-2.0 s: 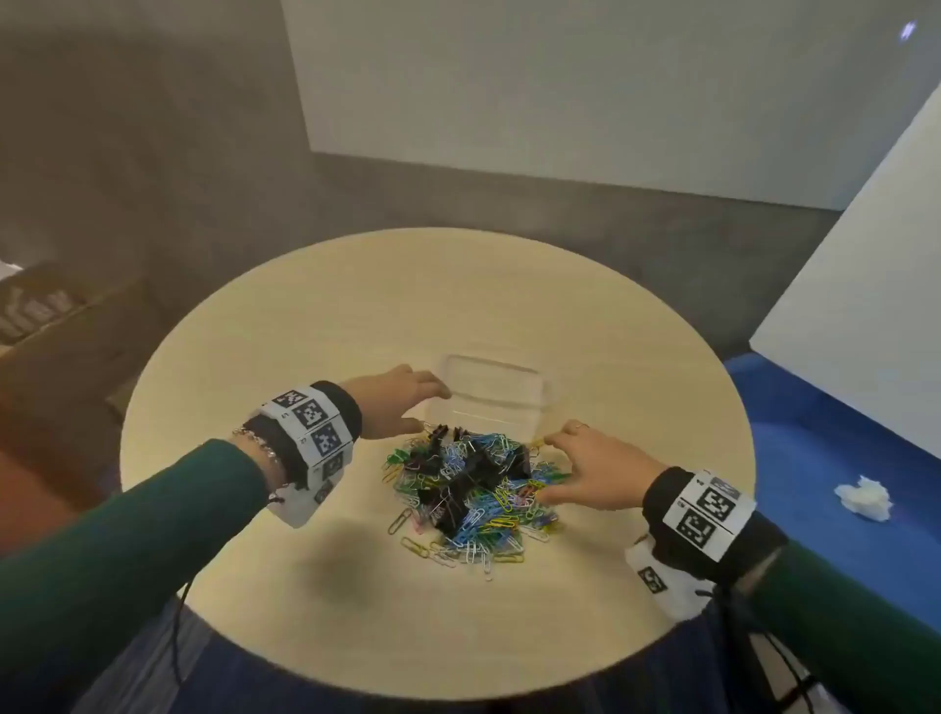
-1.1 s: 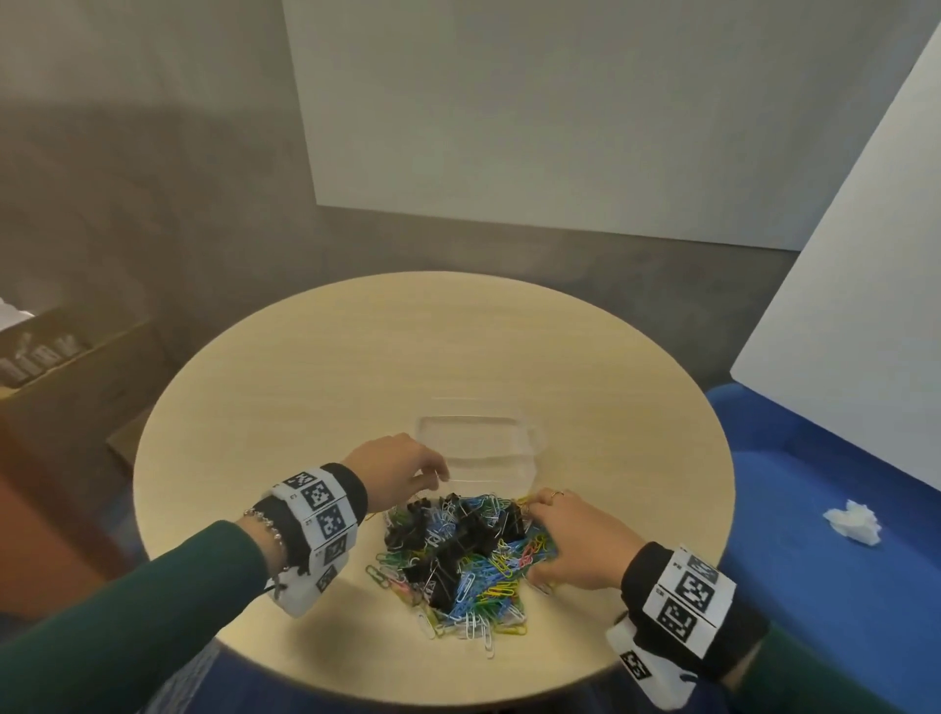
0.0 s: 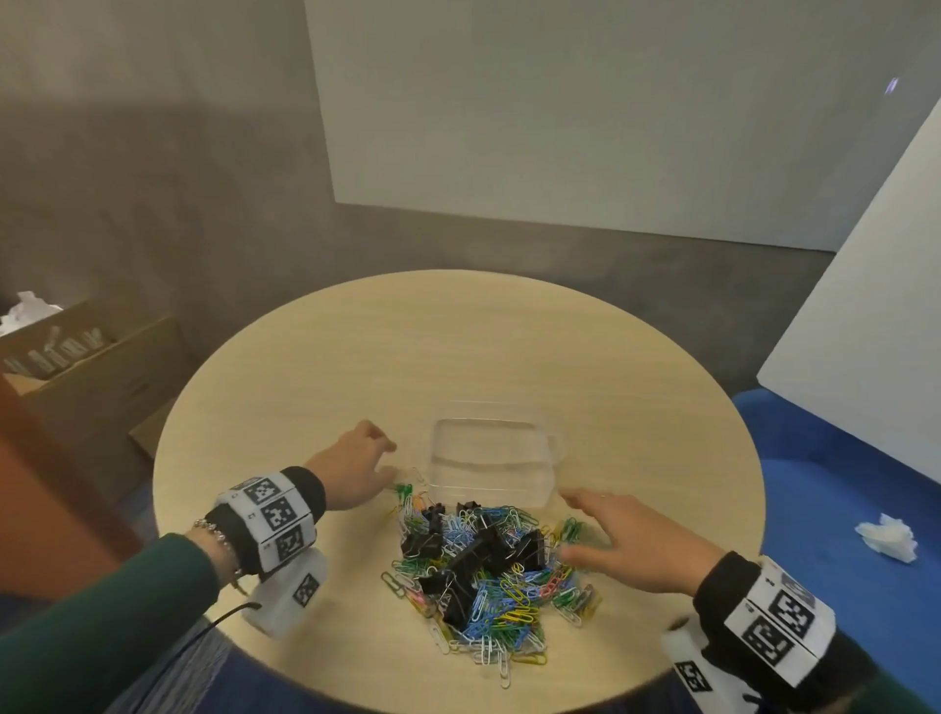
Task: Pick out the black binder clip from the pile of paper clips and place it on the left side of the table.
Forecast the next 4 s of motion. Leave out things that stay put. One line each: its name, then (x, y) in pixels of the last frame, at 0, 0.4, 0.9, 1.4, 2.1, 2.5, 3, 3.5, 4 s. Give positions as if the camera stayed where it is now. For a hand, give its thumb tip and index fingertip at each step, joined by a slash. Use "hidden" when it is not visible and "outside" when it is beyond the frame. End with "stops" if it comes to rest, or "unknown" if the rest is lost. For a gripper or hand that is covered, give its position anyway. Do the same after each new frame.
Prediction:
large black binder clip: hidden hidden hidden hidden hidden (534, 546) (561, 507) (573, 461) (597, 489)
large black binder clip: hidden hidden hidden hidden hidden hidden (446, 555) (441, 527) (370, 499)
bunch of colorful paper clips: hidden hidden (562, 540) (563, 475) (489, 481) stops
left hand: (398, 464)/(400, 447) (415, 523)/(416, 483) (418, 530)/(434, 493) (403, 526)/(416, 500) (406, 547)/(429, 507) (424, 518)/(447, 497) (444, 563)/(454, 548) (435, 509)/(448, 513) (376, 478)/(384, 478)
right hand: (554, 552)/(553, 485) (564, 605)/(551, 510) (552, 560)/(553, 537) (554, 478)/(554, 474) (532, 517)/(523, 510) (534, 541)/(517, 514) (565, 487)/(572, 475) (598, 465)/(597, 453) (603, 466)/(609, 454)

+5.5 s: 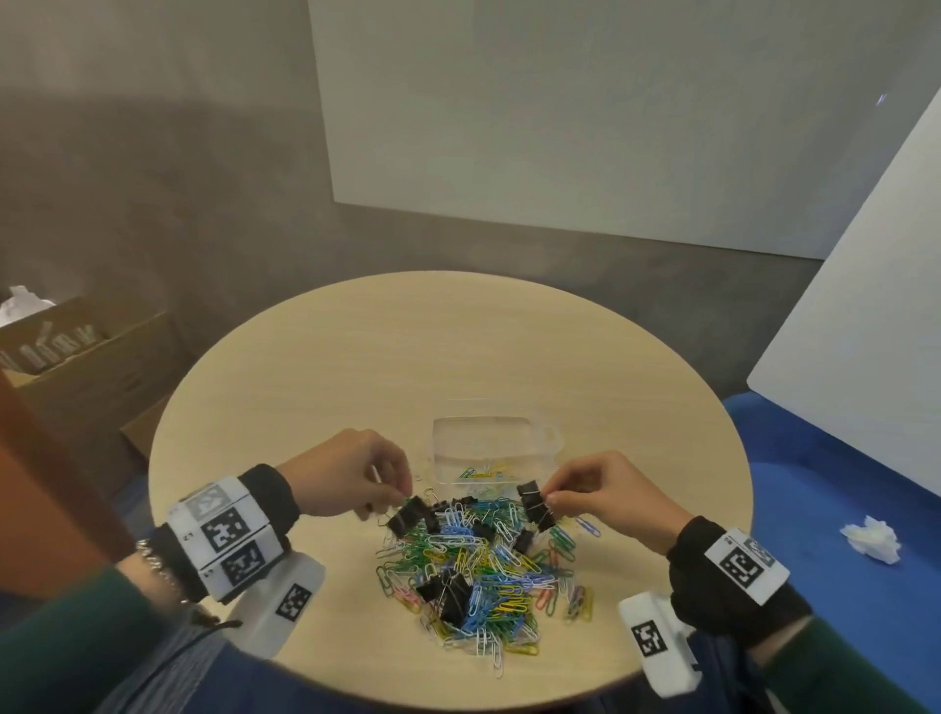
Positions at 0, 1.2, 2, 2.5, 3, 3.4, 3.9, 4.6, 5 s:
large black binder clip: (409, 517) (373, 499) stops
large black binder clip: (535, 505) (613, 510) stops
large black binder clip: (454, 598) (454, 598) (451, 575) (417, 516) (347, 479) (321, 480) (328, 462) (337, 472) (337, 472)
small black binder clip: hidden hidden hidden hidden hidden (472, 514) (367, 548) stops
left hand: (405, 492)/(407, 494) (452, 606)/(480, 566) (454, 584)/(474, 562) (420, 534)/(427, 505) (351, 485)/(355, 475) (332, 472)/(332, 473) (342, 468)/(335, 455) (429, 519)/(453, 496) (430, 527)/(442, 506)
right hand: (550, 504)/(548, 499) (513, 538)/(514, 525) (590, 494)/(581, 492) (506, 524)/(499, 509) (485, 534)/(481, 516) (467, 523)/(460, 508) (393, 532)/(374, 512) (488, 506)/(460, 492) (499, 511)/(478, 507)

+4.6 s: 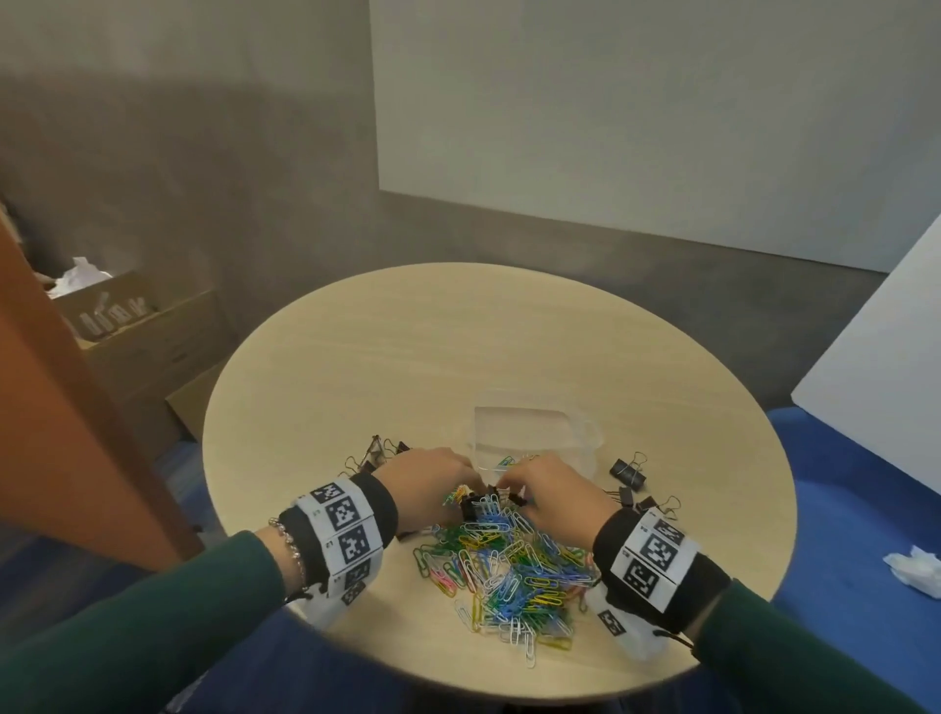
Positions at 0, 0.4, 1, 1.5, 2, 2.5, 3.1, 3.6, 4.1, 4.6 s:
small black binder clip: hidden hidden hidden (479, 511) (475, 481) (404, 426) (408, 431) stops
small black binder clip: hidden hidden hidden hidden hidden (471, 501) (471, 501) (471, 501) (472, 489) (437, 454)
small black binder clip: hidden hidden hidden hidden (494, 492) (509, 507) (535, 496) (555, 500) (539, 479) (481, 471)
left hand: (466, 506)/(490, 486) (467, 514)/(478, 495) (485, 506)/(484, 502) (488, 524)/(489, 504) (482, 487)/(476, 483) (407, 425)/(406, 422) (436, 468)/(453, 469) (443, 511)/(456, 531) (442, 481)/(475, 474) (428, 448)/(435, 437)
right hand: (524, 499)/(496, 483) (534, 505)/(513, 499) (588, 462)/(595, 465) (582, 460)/(583, 459) (497, 497)/(481, 481) (500, 508)/(508, 498) (525, 508)/(533, 493) (542, 521)/(556, 498) (543, 482)/(534, 473) (476, 481)/(483, 477)

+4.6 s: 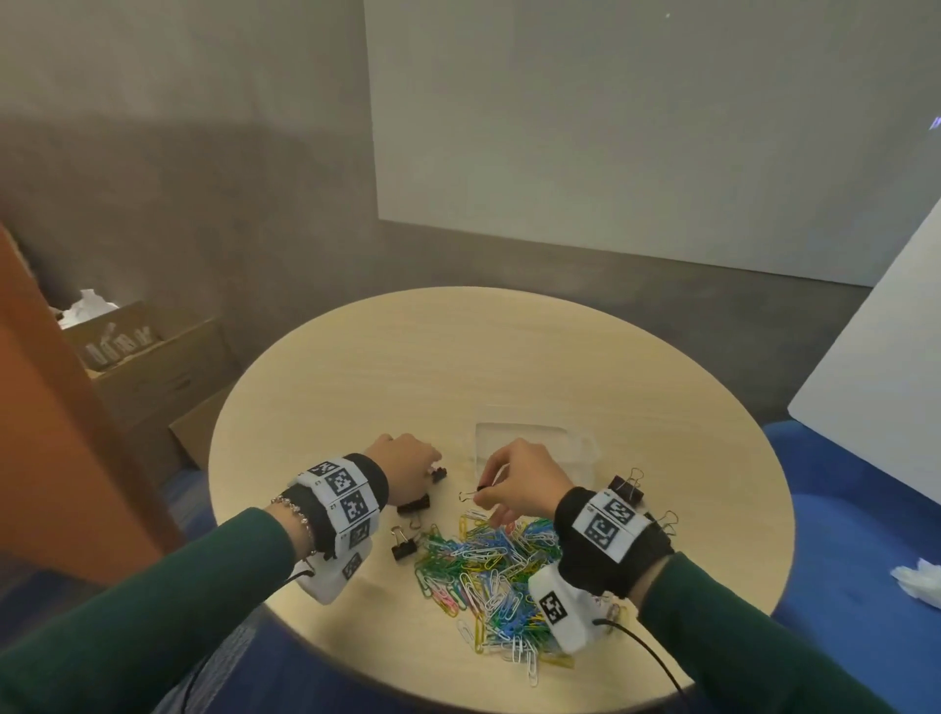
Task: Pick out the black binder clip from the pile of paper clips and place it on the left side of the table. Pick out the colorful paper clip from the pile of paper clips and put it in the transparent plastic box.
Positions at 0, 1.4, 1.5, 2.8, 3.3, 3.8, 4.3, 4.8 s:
small black binder clip: (481, 490) (455, 495) stops
left hand: (429, 469)/(436, 458) (394, 548)/(403, 537) (394, 547)/(401, 535) (447, 525)/(480, 497) (446, 539)/(455, 513) (444, 555)/(475, 527) (476, 566)/(487, 522) (493, 571)/(517, 536)
right hand: (476, 500)/(483, 496) (441, 561)/(425, 554) (445, 554)/(432, 554) (509, 500)/(500, 461) (545, 544)/(518, 484) (550, 551)/(515, 488) (603, 509)/(575, 486) (564, 558)/(556, 535)

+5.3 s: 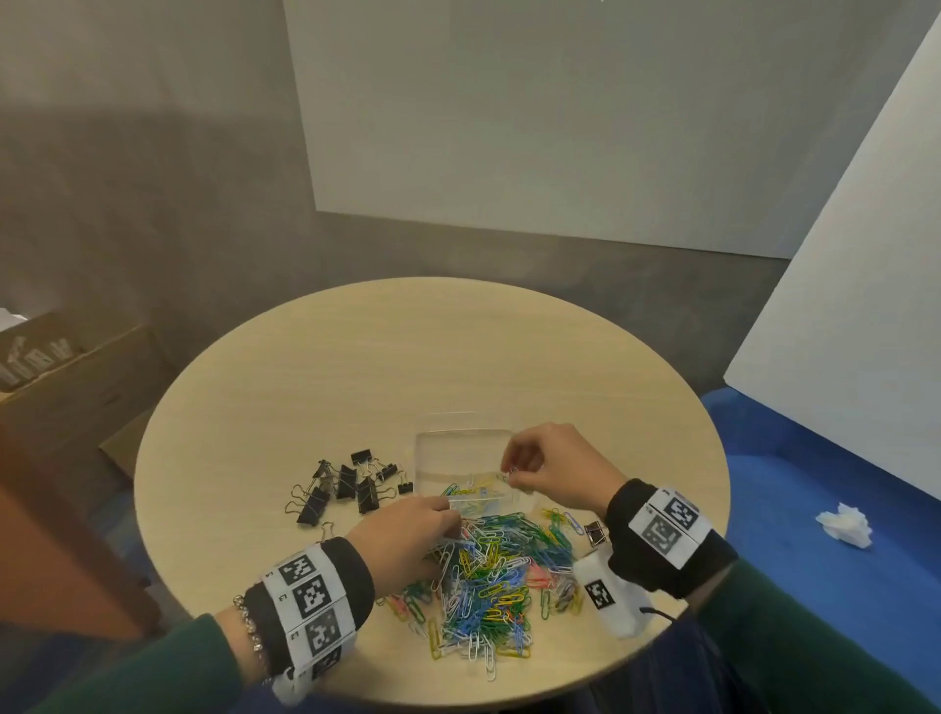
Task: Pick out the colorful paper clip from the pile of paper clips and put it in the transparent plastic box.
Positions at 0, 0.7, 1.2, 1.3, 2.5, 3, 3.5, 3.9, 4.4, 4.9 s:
left hand: (442, 558)/(460, 526) (437, 540)/(445, 528) (436, 513)/(433, 502) (435, 500)/(432, 489) (488, 559)/(500, 516) (467, 583)/(481, 529) (448, 556)/(471, 535) (448, 533)/(462, 536) (459, 453)/(469, 455) (454, 507)/(464, 480)
right hand: (506, 478)/(504, 474) (502, 577)/(479, 517) (507, 525)/(506, 519) (510, 505)/(507, 497) (545, 578)/(524, 509) (528, 529)/(519, 519) (516, 456)/(497, 446) (531, 487)/(522, 487) (540, 499)/(531, 498) (488, 574)/(479, 513)

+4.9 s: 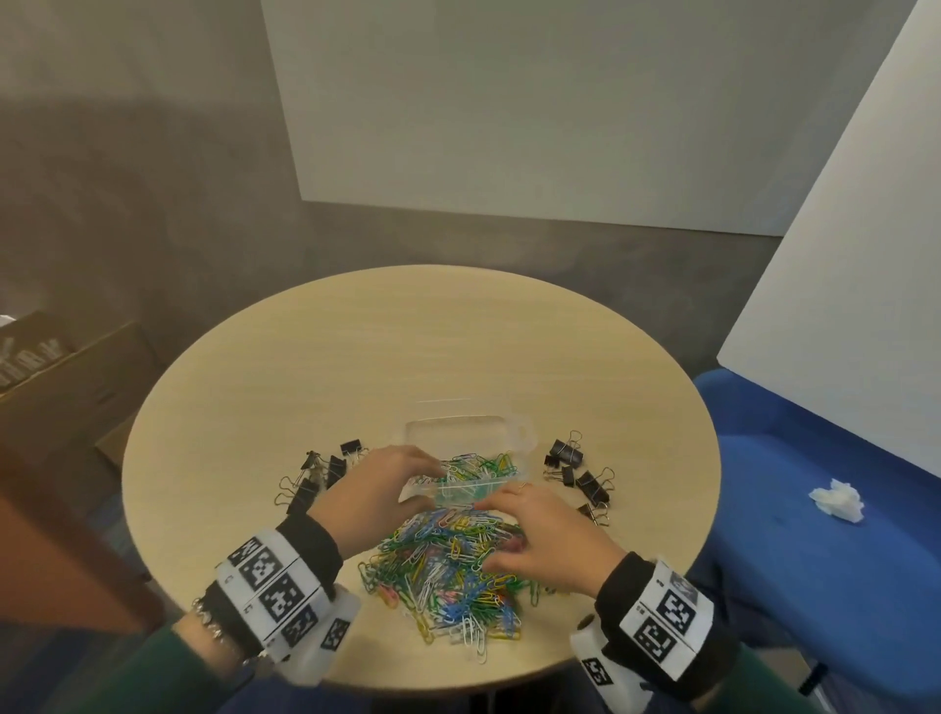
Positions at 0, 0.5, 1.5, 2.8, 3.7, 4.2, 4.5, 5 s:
left hand: (442, 494)/(452, 467) (429, 521)/(436, 512) (427, 570)/(447, 511) (405, 527)/(426, 519) (444, 446)/(453, 434) (465, 483)/(478, 472) (454, 563)/(478, 503) (471, 564)/(483, 507)
right hand: (477, 560)/(467, 500) (481, 523)/(482, 517) (499, 509)/(492, 485) (519, 446)/(498, 449) (530, 502)/(493, 468) (556, 495)/(533, 445) (543, 525)/(522, 470) (527, 546)/(511, 520)

